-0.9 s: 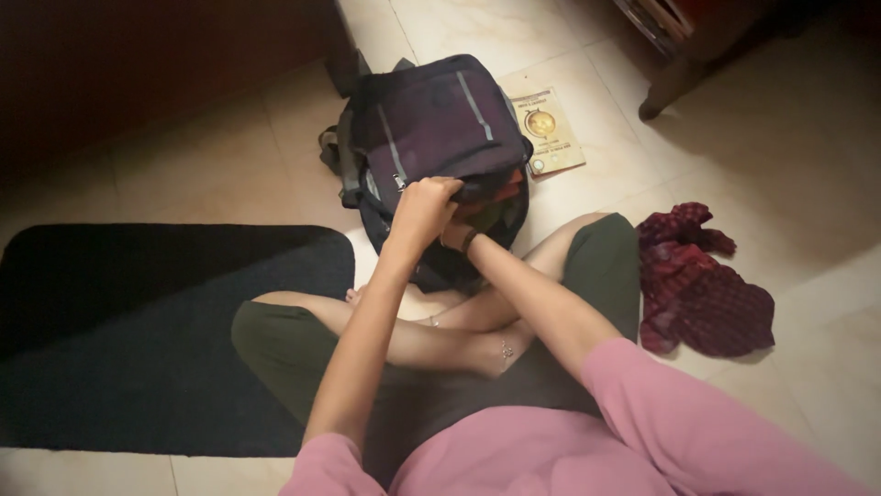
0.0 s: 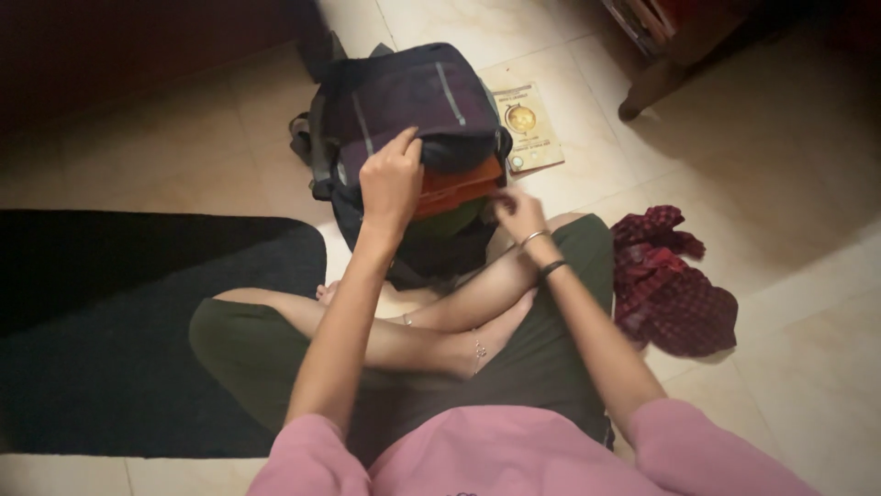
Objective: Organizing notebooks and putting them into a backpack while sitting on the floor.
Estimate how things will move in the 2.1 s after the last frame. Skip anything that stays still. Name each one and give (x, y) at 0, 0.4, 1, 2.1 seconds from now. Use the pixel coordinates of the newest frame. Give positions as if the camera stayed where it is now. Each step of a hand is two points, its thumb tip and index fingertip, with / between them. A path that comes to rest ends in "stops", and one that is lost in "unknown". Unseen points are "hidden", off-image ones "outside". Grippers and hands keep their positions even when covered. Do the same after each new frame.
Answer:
left hand: (408, 156)/(412, 140) (429, 189)/(431, 177) (448, 225)/(448, 216) (385, 228)/(378, 214)
right hand: (499, 204)/(495, 192) (430, 215)/(431, 201) (450, 222)/(444, 204) (441, 184)/(428, 190)

